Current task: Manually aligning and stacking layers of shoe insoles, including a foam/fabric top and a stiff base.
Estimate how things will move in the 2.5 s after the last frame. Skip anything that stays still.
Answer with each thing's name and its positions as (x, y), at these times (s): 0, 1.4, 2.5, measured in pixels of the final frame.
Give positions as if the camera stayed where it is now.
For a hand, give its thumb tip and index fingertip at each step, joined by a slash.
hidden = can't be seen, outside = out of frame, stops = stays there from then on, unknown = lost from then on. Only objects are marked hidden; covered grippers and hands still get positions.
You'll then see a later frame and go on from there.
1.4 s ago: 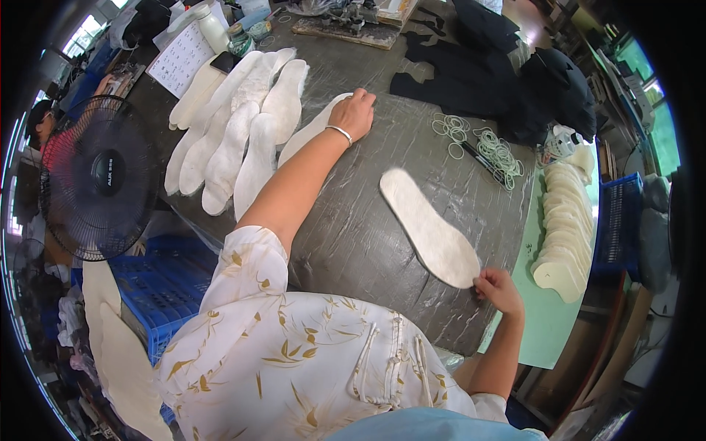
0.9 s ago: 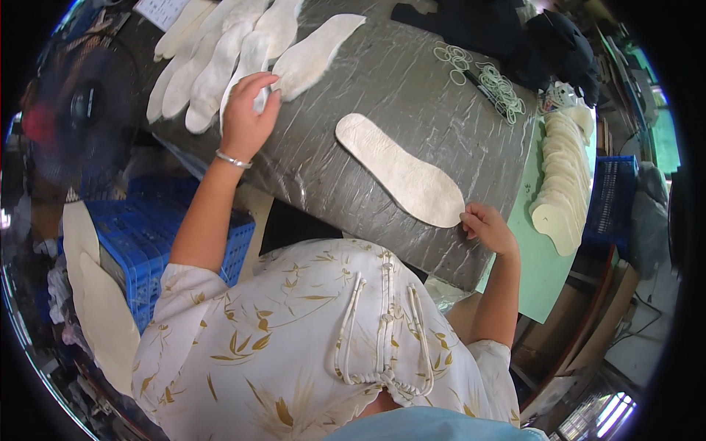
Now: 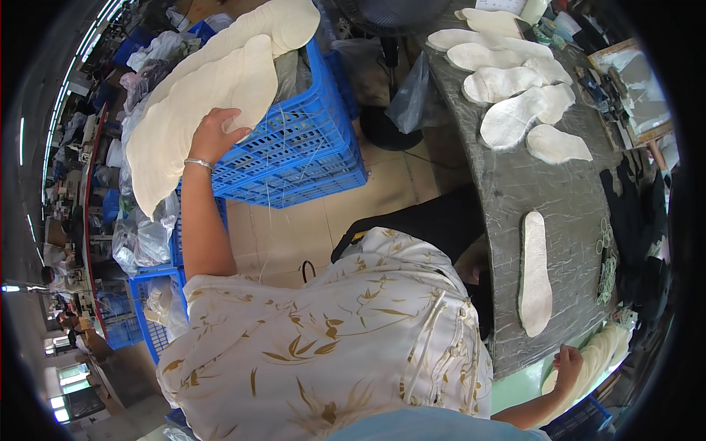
stiff beige insole base: (207, 108) hidden (628, 300)
right hand: (563, 346)/(559, 351) (648, 180)/(654, 147) unknown

